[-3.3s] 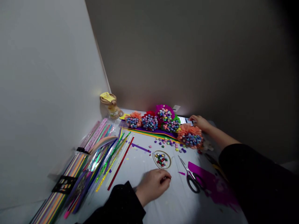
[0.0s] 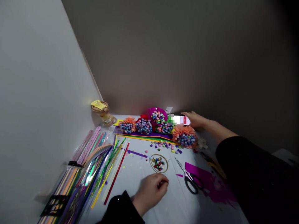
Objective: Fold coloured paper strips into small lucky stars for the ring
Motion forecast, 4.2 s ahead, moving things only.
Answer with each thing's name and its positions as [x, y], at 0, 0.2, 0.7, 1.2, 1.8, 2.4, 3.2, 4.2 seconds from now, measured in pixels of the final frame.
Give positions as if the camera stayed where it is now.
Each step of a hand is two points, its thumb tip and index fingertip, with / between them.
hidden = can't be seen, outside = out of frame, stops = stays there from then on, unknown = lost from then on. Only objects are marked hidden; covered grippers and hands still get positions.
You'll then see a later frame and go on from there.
small red foil paper star: [168, 182] [167, 182] [160, 173] [156, 169] stops
black smartphone: [179, 119] [189, 116] [281, 210] outside outside [279, 223] outside outside
left hand: [165, 185]/[169, 184] [165, 183]/[169, 184] [160, 176]/[160, 173] [158, 172]/[156, 168] stops
right hand: [187, 126]/[181, 114] [199, 124]/[196, 110] outside outside outside/[280, 218] outside outside outside

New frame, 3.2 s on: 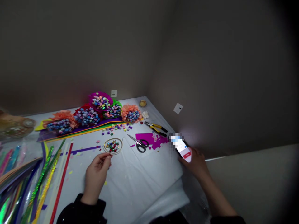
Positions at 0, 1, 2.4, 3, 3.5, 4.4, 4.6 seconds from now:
small red foil paper star: [110, 155] [111, 156] [110, 155] [110, 156] [109, 154] [100, 150] [100, 150]
left hand: [111, 157]/[109, 155] [111, 157]/[110, 155] [111, 157]/[109, 156] [110, 157]/[109, 156] [108, 156]/[108, 155] [99, 152]/[98, 150] [100, 152]/[98, 151]
right hand: [181, 156]/[188, 148] [183, 160]/[193, 151] [186, 158]/[193, 152] [185, 156]/[193, 152] [164, 151]/[166, 148] [102, 153]/[99, 150] [103, 152]/[100, 151]

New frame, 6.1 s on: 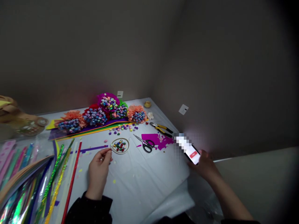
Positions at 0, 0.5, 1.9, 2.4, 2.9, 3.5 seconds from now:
magenta paper sheet: [150, 139] [149, 138] [192, 140] [181, 148] [182, 143] [184, 145]
right hand: [190, 161]/[198, 152] [156, 140]/[153, 140] [201, 141]/[202, 137] [183, 154]/[183, 151] [183, 147]/[183, 147] [156, 166]/[151, 165]

